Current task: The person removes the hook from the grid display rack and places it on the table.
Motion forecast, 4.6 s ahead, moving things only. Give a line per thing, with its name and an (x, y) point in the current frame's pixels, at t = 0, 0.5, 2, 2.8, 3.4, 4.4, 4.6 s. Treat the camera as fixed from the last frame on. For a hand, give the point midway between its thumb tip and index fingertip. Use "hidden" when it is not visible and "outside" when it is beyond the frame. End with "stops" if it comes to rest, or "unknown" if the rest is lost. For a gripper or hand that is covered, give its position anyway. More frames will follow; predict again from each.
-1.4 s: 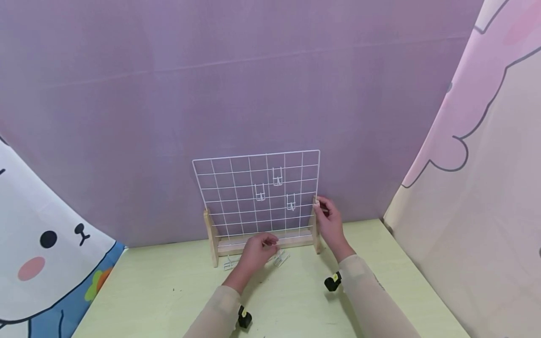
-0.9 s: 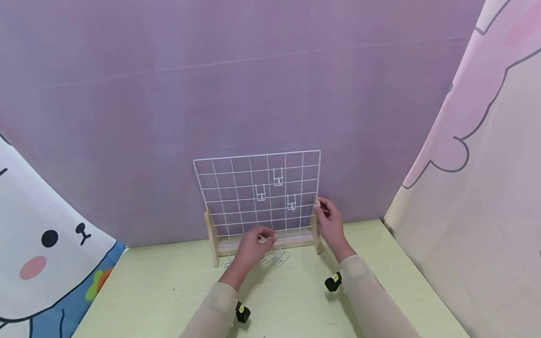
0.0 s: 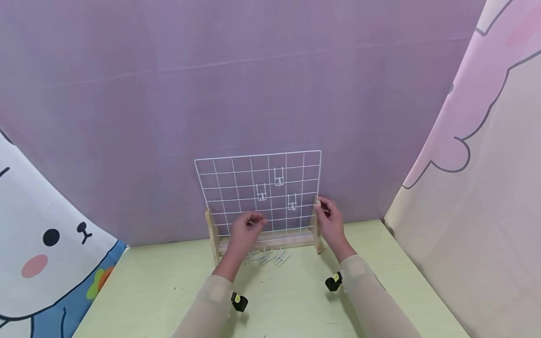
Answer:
left hand: (264, 220) (259, 211) (264, 200) (264, 201) (259, 198) stops

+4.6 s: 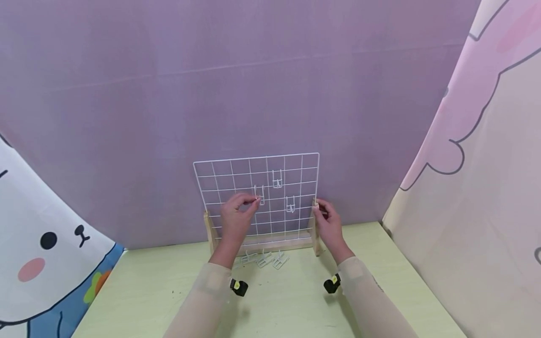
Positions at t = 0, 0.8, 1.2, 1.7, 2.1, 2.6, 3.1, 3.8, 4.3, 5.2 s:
white wire hook: (260, 196) (265, 204) (268, 208) (273, 213) (277, 217) (281, 222) (283, 226) (288, 231) (290, 237) (295, 242)
left hand: (258, 200) (264, 209) (267, 212) (271, 216) (275, 219) (280, 223) (281, 228) (287, 234) (290, 238) (294, 243)

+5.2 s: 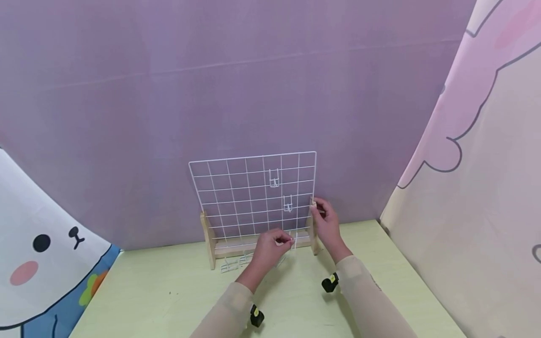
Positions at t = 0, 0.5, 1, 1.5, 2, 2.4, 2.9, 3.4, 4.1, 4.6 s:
white wire hook: (292, 241) (293, 245) (293, 248) (294, 249) (296, 251) (296, 252) (296, 254) stops

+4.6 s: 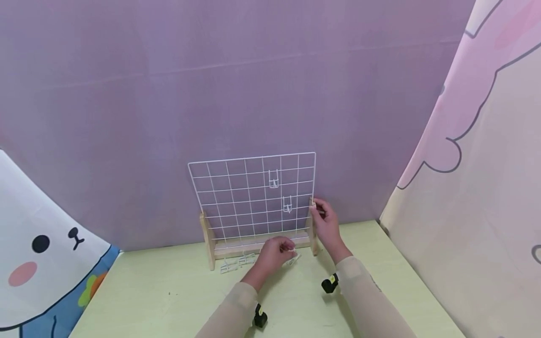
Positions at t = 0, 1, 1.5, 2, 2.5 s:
left hand: (293, 251) (285, 233) (275, 216) (269, 197) (271, 187)

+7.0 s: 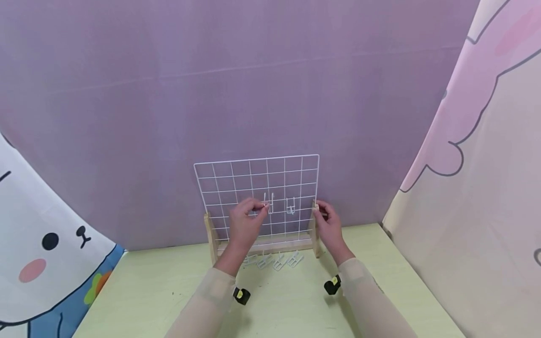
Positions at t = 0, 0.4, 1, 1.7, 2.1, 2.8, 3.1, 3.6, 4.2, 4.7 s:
white wire hook: (269, 204) (272, 211) (274, 218) (282, 226) (287, 232) (297, 239) (300, 242) (305, 244) (308, 251) (310, 256)
left hand: (266, 208) (268, 213) (271, 220) (279, 229) (285, 235) (294, 241) (298, 244) (301, 246) (306, 250) (307, 253)

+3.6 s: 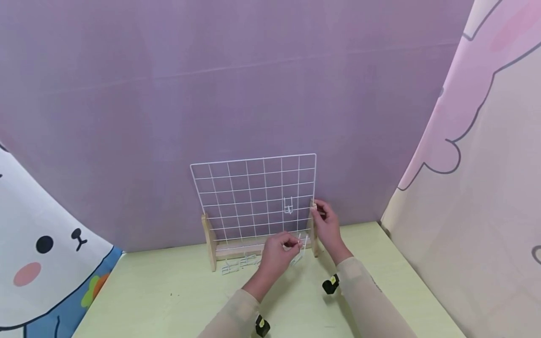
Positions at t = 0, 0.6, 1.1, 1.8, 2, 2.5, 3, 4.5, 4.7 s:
white wire hook: (303, 244) (306, 250) (308, 255) (308, 260) (308, 262) (308, 263) stops
left hand: (299, 246) (304, 250) stops

